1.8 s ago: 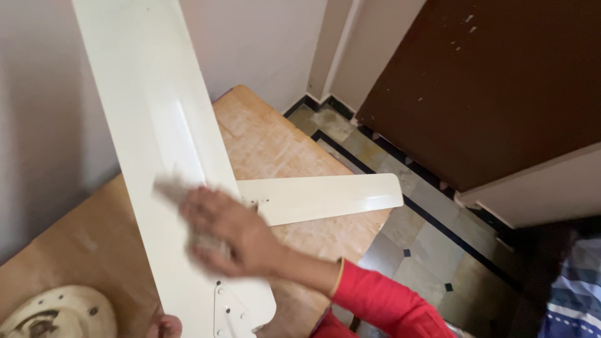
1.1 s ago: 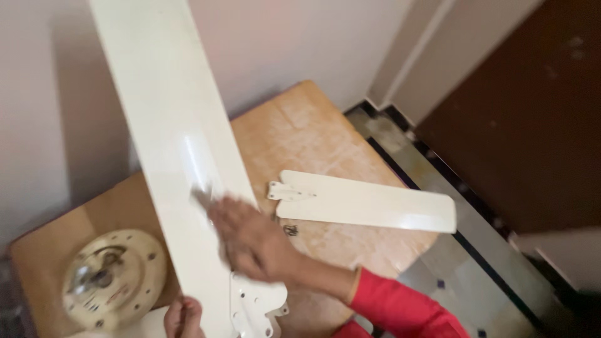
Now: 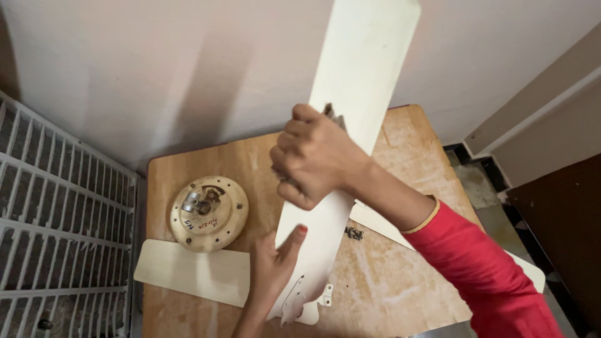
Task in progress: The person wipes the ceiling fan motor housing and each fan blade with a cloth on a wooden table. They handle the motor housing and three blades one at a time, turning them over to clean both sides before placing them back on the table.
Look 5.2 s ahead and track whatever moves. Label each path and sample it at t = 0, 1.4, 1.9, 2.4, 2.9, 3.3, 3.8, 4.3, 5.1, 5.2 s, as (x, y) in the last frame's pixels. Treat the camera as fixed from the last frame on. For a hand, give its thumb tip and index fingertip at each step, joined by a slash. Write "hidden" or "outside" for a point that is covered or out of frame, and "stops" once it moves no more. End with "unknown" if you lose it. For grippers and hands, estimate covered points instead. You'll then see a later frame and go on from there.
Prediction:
cream fan blade with gold ornament: (346, 122) (197, 157) (184, 143) (275, 151) (284, 143) (289, 147) (291, 151) (293, 150) stops
small grey cleaning cloth: (324, 127) (308, 199) (346, 221) (383, 173) (363, 159) (358, 162) stops
left hand: (303, 230)/(296, 249) (229, 213)/(248, 233) (219, 192)/(229, 181) (247, 169)/(248, 162) (275, 173)/(269, 165) (279, 177)/(275, 172) (280, 184)/(274, 181) (285, 187)/(277, 180) (289, 190)/(286, 187) (290, 188)/(288, 186)
right hand: (294, 183)/(302, 165) (302, 192)/(302, 186) (331, 232)/(339, 220) (377, 185)/(374, 182) (369, 178)/(360, 163) (364, 180)/(358, 171) (361, 177)/(352, 164) stops

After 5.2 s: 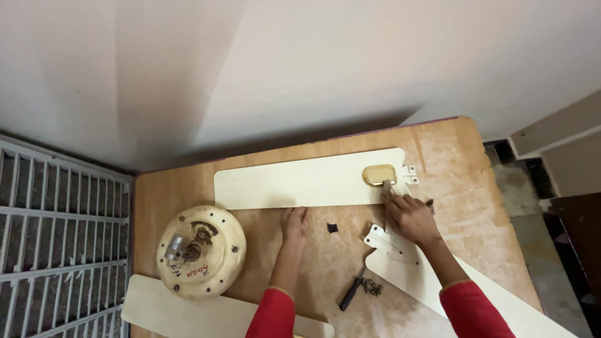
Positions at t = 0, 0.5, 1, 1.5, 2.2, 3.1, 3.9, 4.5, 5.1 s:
cream fan blade with gold ornament: (312, 181) (325, 191) stops
cream fan blade with gold ornament: (472, 284) (472, 284) (472, 284) (464, 302) (487, 305) (424, 302) (397, 298) (387, 295) (395, 329)
small grey cleaning cloth: (389, 191) (451, 249) (462, 260) (465, 263) (495, 273) outside outside outside (414, 336)
left hand: (302, 205)/(300, 200) (332, 221)/(329, 213) (395, 286)/(392, 284) (389, 276)/(395, 279) (394, 270)/(403, 272) outside/(295, 284) outside/(276, 299) outside/(289, 304) outside/(282, 296)
right hand: (389, 213)/(385, 196) (442, 248)/(445, 227) (458, 269)/(461, 249) (446, 274)/(456, 256) (469, 279)/(480, 270) outside outside outside (426, 322)/(434, 300)

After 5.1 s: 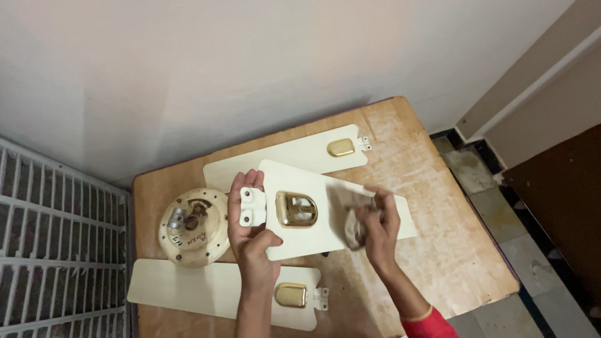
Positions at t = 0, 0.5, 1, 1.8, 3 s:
cream fan blade with gold ornament: (336, 211) (333, 223) (339, 234) (334, 234) (338, 232)
small grey cleaning cloth: (356, 223) (322, 219) (325, 191) (263, 258) (274, 279)
left hand: (273, 239)/(244, 173) (262, 253)/(231, 187) (269, 271)/(247, 193) (242, 273)/(236, 203) (242, 240)/(245, 213)
right hand: (362, 210)/(365, 193) (325, 221)/(321, 195) (330, 171)/(327, 155) (264, 265)/(254, 251) (282, 294)/(273, 285)

